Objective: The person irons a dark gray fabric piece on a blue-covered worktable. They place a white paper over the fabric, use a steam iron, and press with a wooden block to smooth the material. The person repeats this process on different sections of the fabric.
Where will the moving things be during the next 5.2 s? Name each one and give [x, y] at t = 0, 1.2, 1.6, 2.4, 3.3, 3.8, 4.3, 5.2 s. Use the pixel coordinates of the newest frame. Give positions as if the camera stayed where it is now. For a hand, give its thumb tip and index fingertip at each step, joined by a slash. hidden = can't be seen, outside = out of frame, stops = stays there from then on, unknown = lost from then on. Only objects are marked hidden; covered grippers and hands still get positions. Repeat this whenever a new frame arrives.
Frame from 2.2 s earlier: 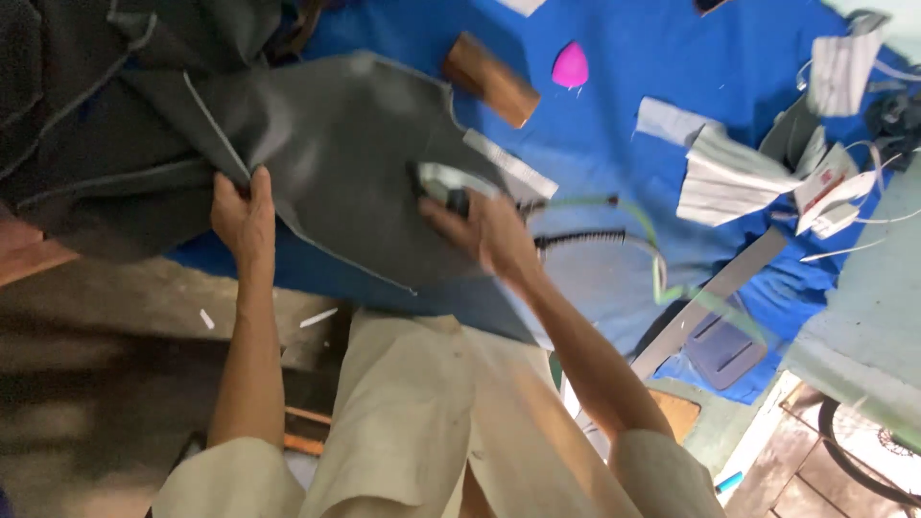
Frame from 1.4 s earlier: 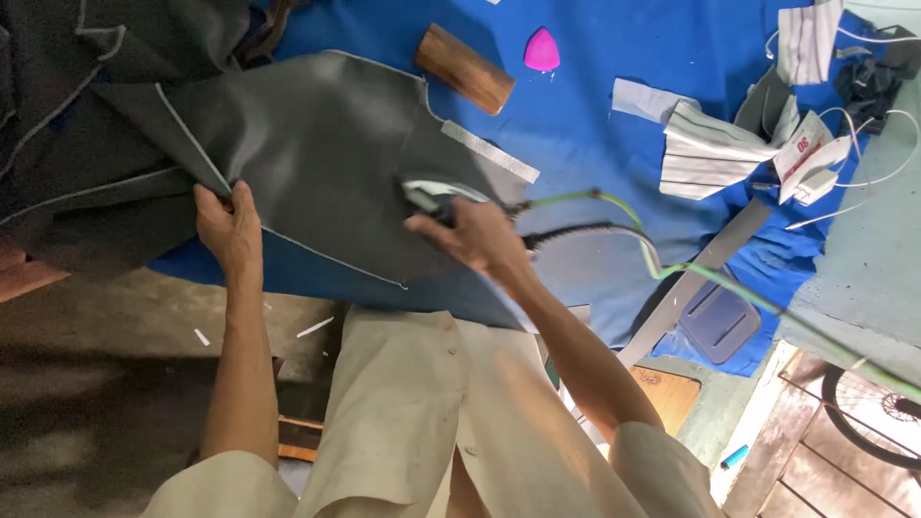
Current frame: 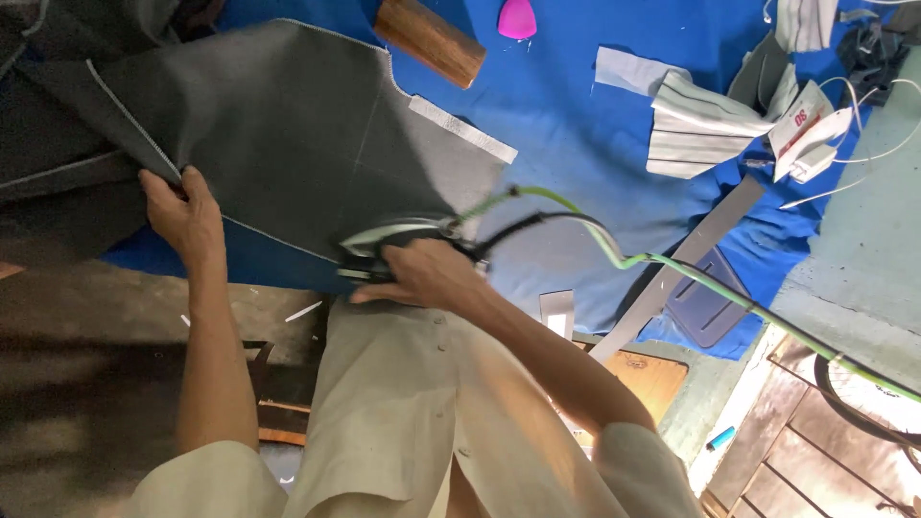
steam iron: [403, 250] [427, 190] [435, 197] [413, 260] [617, 287] [697, 298] [717, 297] [717, 297]
dark gray fabric piece: [295, 144] [283, 136] [269, 133] [352, 117] outside outside stops
dark gray fabric piece: hidden hidden hidden hidden [121, 84] [105, 94] [136, 68] [389, 154]
left hand: [185, 172]/[180, 184] [180, 170]/[173, 175] [160, 163]/[138, 154] [321, 51]/outside outside [41, 45]/[21, 53] [107, 118]/[132, 118] [292, 101]/[301, 76]
right hand: [358, 300]/[412, 274] [379, 206]/[421, 231] [402, 205]/[447, 231] [361, 303]/[406, 289] unknown

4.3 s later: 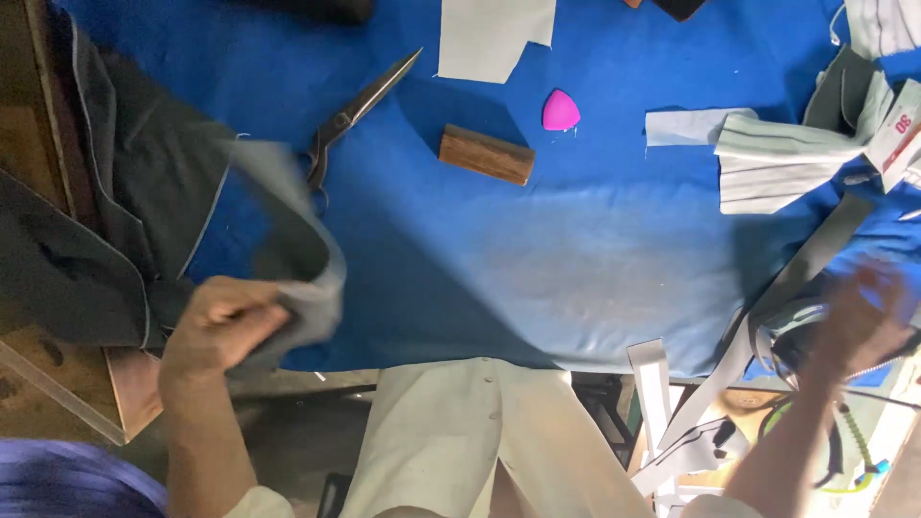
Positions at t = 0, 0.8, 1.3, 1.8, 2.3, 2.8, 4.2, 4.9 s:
steam iron: [806, 340] [806, 340] [806, 340] [806, 340] [806, 340] [806, 340] [481, 307] [519, 312]
dark gray fabric piece: [291, 259] [472, 270] [502, 254] [447, 225] [431, 225] [433, 239] [428, 231] [428, 231]
left hand: [282, 307]/[297, 304] [390, 240]/[395, 222] [383, 246]/[377, 255] [298, 261]/[305, 218] [442, 289]/[434, 267] [443, 304]/[434, 308] [403, 303]/[402, 290] [444, 153]/[482, 133]
right hand: [856, 259]/[862, 259] [610, 249]/[603, 233] [703, 242]/[699, 231] [550, 331]/[538, 311] [508, 269]/[516, 239] [820, 290]/[853, 298] [449, 328]/[486, 313] [477, 336]/[523, 332]

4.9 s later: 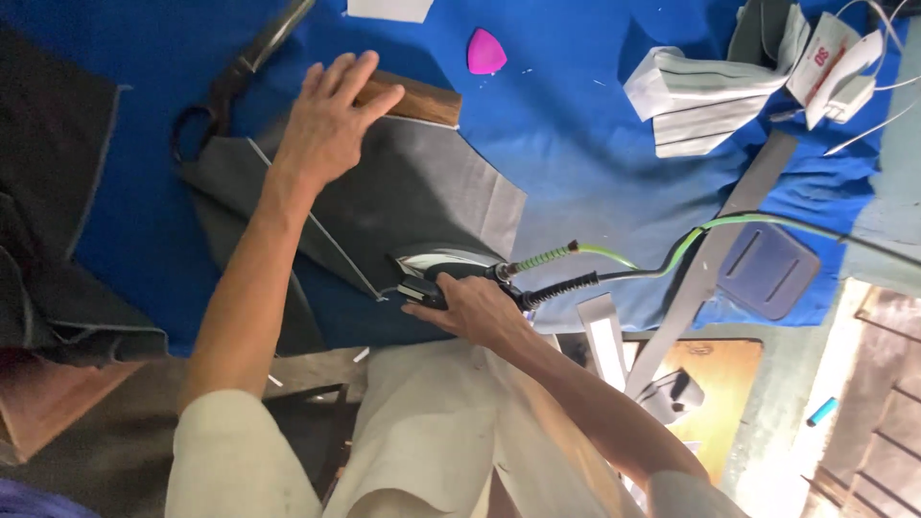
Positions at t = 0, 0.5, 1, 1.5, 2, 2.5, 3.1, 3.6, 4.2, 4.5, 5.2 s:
steam iron: [449, 278] [484, 203] [490, 137] [554, 168] [516, 170] [458, 190] [481, 205] [471, 212] [460, 214] [486, 236] [409, 254]
wooden block: [409, 99] [409, 33] [391, 34] [404, 55] stops
white interfacing strip: [645, 79] [645, 79] [645, 79] [670, 56] [518, 64] [388, 226] [345, 242] [320, 235] [324, 265] [330, 269] [305, 301]
left hand: [357, 113]/[395, 87] [389, 49]/[393, 29] [481, 50]/[495, 35] [633, 68]/[633, 68] [506, 74]/[516, 76] [389, 213]/[408, 212] [335, 229]/[360, 230] [311, 234]/[335, 235] [314, 261]/[333, 258] [319, 265]/[338, 262] [297, 294]/[314, 286]
right hand: [411, 310]/[460, 302] [441, 231]/[480, 241] [440, 194]/[478, 181] [442, 180]/[477, 183] [446, 178]/[475, 187] [423, 177]/[473, 192] [454, 203]/[492, 224] [444, 227]/[487, 232] [426, 207]/[469, 231] [458, 231]/[498, 253] [373, 293]/[424, 274]

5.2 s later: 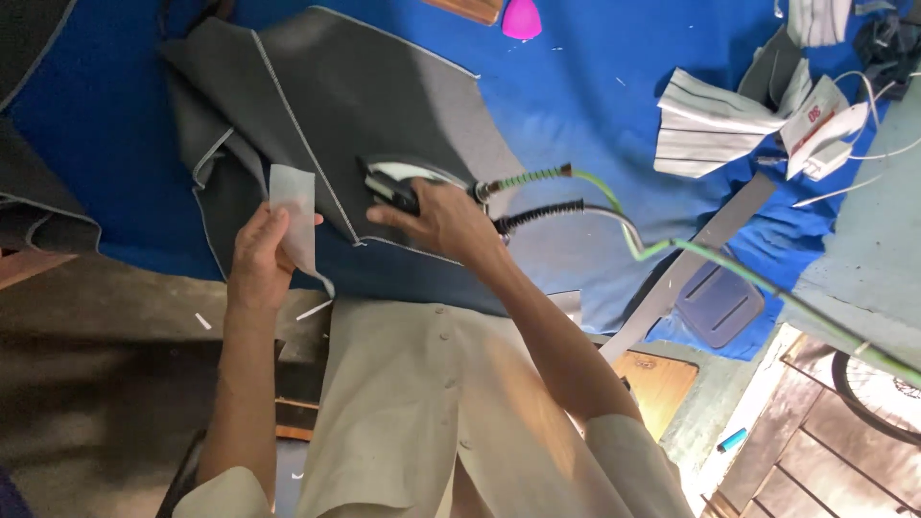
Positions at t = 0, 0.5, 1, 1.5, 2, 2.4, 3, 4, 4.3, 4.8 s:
steam iron: [417, 190] [432, 244] [434, 162] [501, 200] [455, 254] [491, 271] [642, 220] stops
white interfacing strip: [294, 216] [303, 206] [303, 193] [291, 197] [295, 204] [345, 199] [456, 273] [453, 244] stops
left hand: [282, 210]/[300, 208] [290, 195]/[305, 193] [293, 186]/[307, 182] [278, 187]/[291, 180] [283, 197]/[297, 192] [338, 187]/[350, 185] [491, 259]/[483, 268] [408, 230]/[399, 237] [403, 229]/[396, 230] [345, 253]/[347, 233]
right hand: [371, 221]/[424, 219] [395, 292]/[434, 268] [391, 177]/[438, 183] [477, 206]/[515, 215] [421, 291]/[459, 279] [463, 314]/[493, 296] [513, 247]/[516, 240] [486, 255]/[500, 266] stops

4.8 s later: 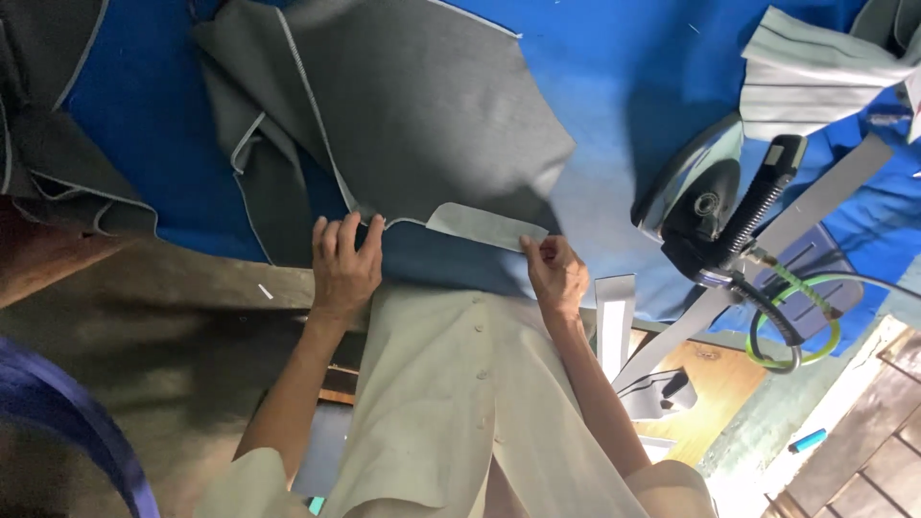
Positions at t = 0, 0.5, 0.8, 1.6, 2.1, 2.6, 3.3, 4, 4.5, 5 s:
steam iron: [711, 201] [711, 201] [711, 201] [711, 201] [711, 201] [711, 201] [686, 216] [562, 279] [559, 281] [672, 311]
left hand: [380, 238]/[381, 218] [437, 262]/[451, 247] [444, 244]/[449, 219] [436, 241]/[442, 216] [490, 259]/[503, 235] [489, 262]/[500, 237] [490, 262]/[499, 240] [470, 254]/[478, 226] [440, 244]/[441, 217] outside
right hand: [525, 238]/[542, 250] [526, 238]/[542, 251] [525, 236]/[542, 252] [521, 236]/[538, 250] [523, 233]/[538, 248] [648, 237]/[668, 237] [723, 190]/[711, 223] [539, 307]/[571, 298] [552, 311]/[576, 300] [706, 308]/[693, 331]

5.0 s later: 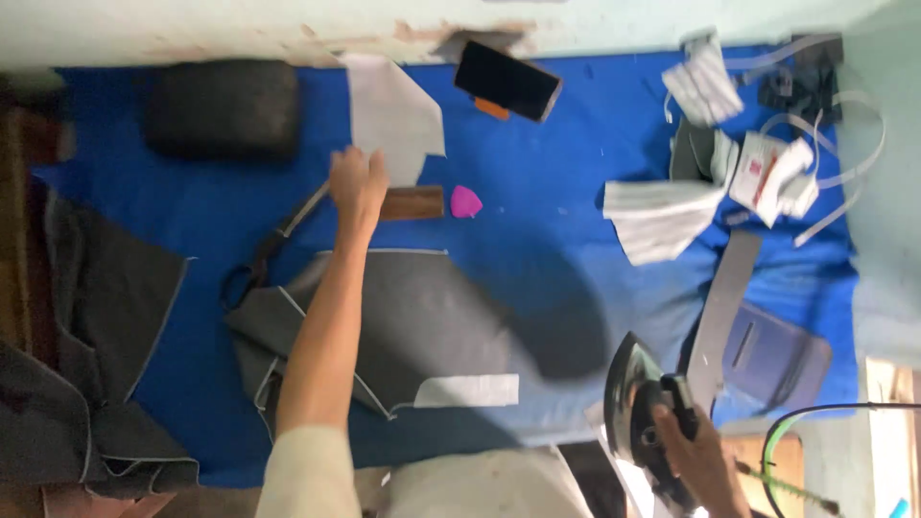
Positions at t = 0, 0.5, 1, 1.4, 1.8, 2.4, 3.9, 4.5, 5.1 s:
steam iron: [648, 417] [660, 426] [626, 334] [623, 332] [616, 326] [603, 345] [434, 398] stops
white paper sheet: [393, 118] [413, 233] [435, 357] [402, 358] [570, 391] [485, 392] [469, 352] stops
left hand: [374, 158]/[362, 168] [422, 232]/[422, 218] [408, 356]/[392, 318] [351, 359]/[345, 356] [586, 431]/[598, 412] [424, 388]/[415, 361] [330, 371]/[333, 354] [336, 383]/[338, 366] [307, 354]/[314, 336]
right hand: [659, 410]/[665, 434] [674, 407]/[676, 438] [629, 311]/[634, 323] [592, 343]/[648, 309] [590, 328]/[647, 292] [597, 330]/[609, 357] [397, 446]/[436, 418] [413, 441]/[437, 420] [431, 436]/[435, 414]

